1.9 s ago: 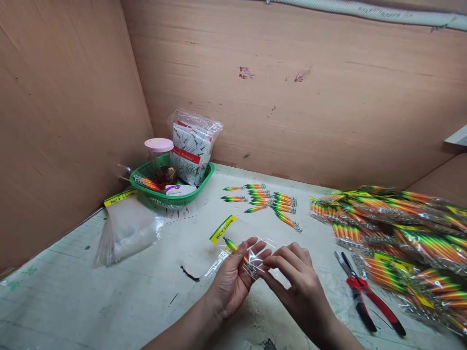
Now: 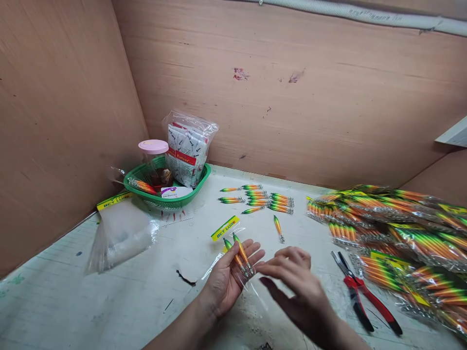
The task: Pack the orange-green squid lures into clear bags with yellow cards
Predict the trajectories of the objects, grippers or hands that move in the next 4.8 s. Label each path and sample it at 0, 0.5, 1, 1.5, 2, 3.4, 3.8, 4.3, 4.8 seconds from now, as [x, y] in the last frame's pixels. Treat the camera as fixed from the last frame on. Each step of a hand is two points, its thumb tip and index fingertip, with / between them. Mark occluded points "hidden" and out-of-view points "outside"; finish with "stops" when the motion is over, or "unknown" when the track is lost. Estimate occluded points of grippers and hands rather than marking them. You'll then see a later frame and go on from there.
orange-green squid lure: [279, 227] [273, 229] [279, 278] [243, 249] [239, 247] [240, 249] stops
orange-green squid lure: hidden hidden hidden hidden [279, 207] [270, 297] [272, 287] [256, 263] [250, 255]
orange-green squid lure: hidden hidden hidden hidden hidden [279, 285] [283, 276] [269, 253] [276, 285]
left hand: [239, 241]/[250, 241] [239, 241]/[244, 239] [236, 238]/[241, 237] [237, 241]/[242, 237] [239, 242]/[244, 240] [241, 244]/[246, 242] stops
right hand: [273, 265]/[267, 263] [284, 240]/[277, 238] [311, 292]/[303, 292] [263, 275]/[253, 266] [292, 210]/[292, 214] [299, 315]/[300, 333] [302, 311]/[296, 322] [273, 291]/[272, 297] [312, 333]/[300, 337]

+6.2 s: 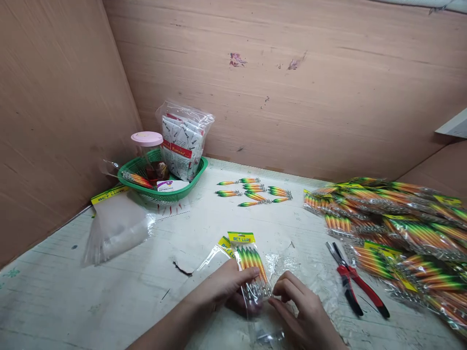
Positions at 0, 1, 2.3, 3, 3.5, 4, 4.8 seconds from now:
orange-green squid lure: [251, 261] hidden [251, 267] [248, 254] [251, 266] [249, 267] [249, 270]
orange-green squid lure: [255, 260] hidden [255, 267] [253, 253] [256, 266] stops
orange-green squid lure: [260, 263] hidden [260, 266] [258, 254] [261, 266] [259, 268] [259, 270]
left hand: [263, 270]/[260, 279] [266, 294]/[268, 262] [237, 310]/[237, 274] [239, 298]/[254, 277] [238, 309]/[229, 283] [237, 303]/[227, 285] [241, 316]/[245, 322]
right hand: [274, 295]/[276, 303] [278, 295]/[271, 300] [265, 308]/[259, 309] [251, 291]/[243, 279] [260, 309]/[257, 315] [243, 322]/[247, 330] [280, 328]/[264, 323]

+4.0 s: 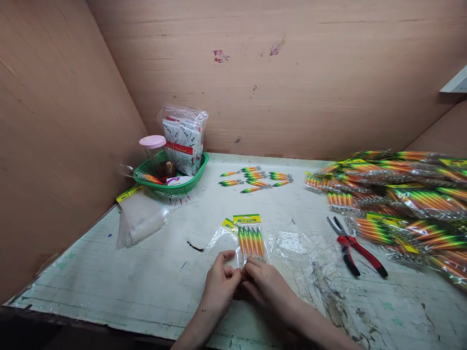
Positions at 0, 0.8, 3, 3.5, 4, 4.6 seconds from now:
clear bag with yellow card: hidden hidden hidden hidden [168, 190] [225, 203]
left hand: [242, 269]/[234, 257] [244, 276]/[248, 280] unknown
right hand: [248, 283]/[250, 287] [278, 283]/[265, 281] unknown

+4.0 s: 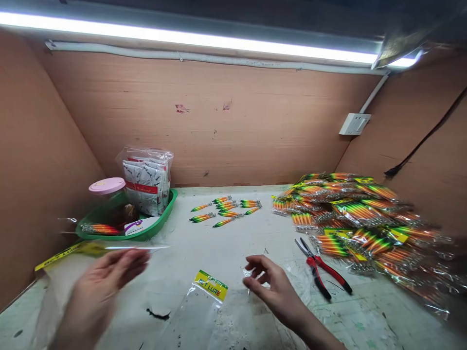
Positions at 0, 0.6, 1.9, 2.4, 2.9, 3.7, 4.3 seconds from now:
clear bag with yellow card: [117, 249] [194, 246] [182, 251] [202, 256] [202, 252] [193, 256] [192, 259]
orange-green squid lure: hidden hidden [236, 241] [209, 271] [196, 253] [189, 251] [188, 262]
orange-green squid lure: hidden hidden [201, 248] [201, 248] [201, 248] [227, 246] [213, 282]
left hand: [138, 253]/[142, 255] [193, 256]/[189, 249] [193, 253]/[193, 253] [204, 257]/[204, 263] [201, 256]/[213, 251] [195, 254]/[204, 247] [187, 252]/[202, 247]
right hand: [246, 278]/[246, 263] [232, 216]/[231, 211] [246, 261]/[246, 260] [226, 290]/[217, 295] [218, 274]/[205, 267] [242, 256]/[237, 258] [259, 295]/[243, 295]

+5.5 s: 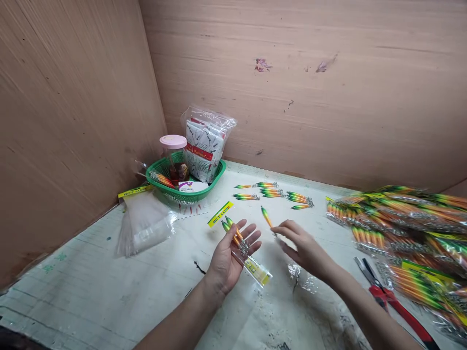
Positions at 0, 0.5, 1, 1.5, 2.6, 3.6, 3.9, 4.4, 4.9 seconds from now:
clear bag with yellow card: [236, 241] [243, 241] [238, 240] [245, 240] [241, 243] [239, 244] [240, 244] [243, 246] [246, 247]
orange-green squid lure: [233, 236] [238, 240] [235, 239] [238, 238] [237, 243] [233, 240] [231, 242] [235, 246] [239, 249]
orange-green squid lure: [237, 232] [244, 236] [241, 232] [243, 232] [243, 238] [238, 237] [237, 239] [241, 242] [245, 245]
orange-green squid lure: [268, 219] [257, 234] [253, 235] [246, 227] [245, 234] [241, 233] [240, 236] [244, 240] [248, 244]
orange-green squid lure: hidden hidden hidden hidden [279, 248] [276, 259] [279, 260] [266, 254] [256, 238]
left hand: [236, 224]/[245, 222] [245, 232]/[255, 231] [241, 229]/[250, 225] [246, 231]/[250, 223] [245, 231]/[249, 227] [240, 228]/[243, 222] [238, 227]/[243, 223] [244, 232]/[248, 226] [249, 235]/[254, 230]
right hand: [282, 240]/[272, 235] [275, 260]/[261, 250] [285, 255]/[275, 255] [298, 239]/[292, 234] [295, 255]/[295, 241] [299, 275]/[284, 277] [304, 282]/[291, 285] [287, 284]/[273, 280] [278, 261]/[279, 277]

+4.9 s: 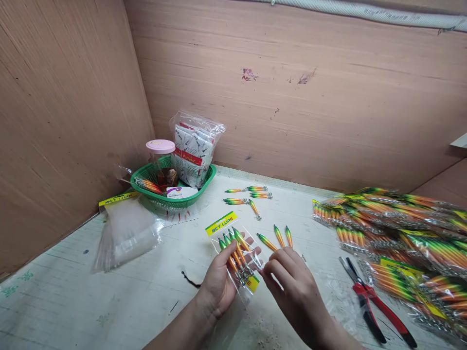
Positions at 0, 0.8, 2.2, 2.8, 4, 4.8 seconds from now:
clear bag with yellow card: [235, 253] [233, 256] [234, 256] [241, 254] [268, 277] [265, 280]
orange-green squid lure: [228, 256] [225, 257] [227, 258] [232, 260] [259, 281] [255, 281]
orange-green squid lure: [233, 252] [230, 253] [232, 254] [236, 257] [264, 278] [260, 280]
orange-green squid lure: [237, 250] [235, 250] [236, 251] [241, 254] [269, 277] [265, 280]
orange-green squid lure: [244, 243] [239, 245] [240, 245] [244, 249] [274, 275] [271, 279]
orange-green squid lure: [268, 243] [265, 246] [260, 262] [252, 248] [276, 273] [274, 278]
left hand: [238, 241]/[243, 236] [235, 239]/[237, 236] [237, 241]/[240, 236] [245, 246]/[252, 245] [275, 308]/[263, 259] [264, 313]/[242, 279]
right hand: [265, 266]/[266, 282] [283, 260]/[274, 263] [284, 289]/[268, 284] [272, 269]/[275, 272] [295, 305]/[294, 305] [300, 323]/[300, 333]

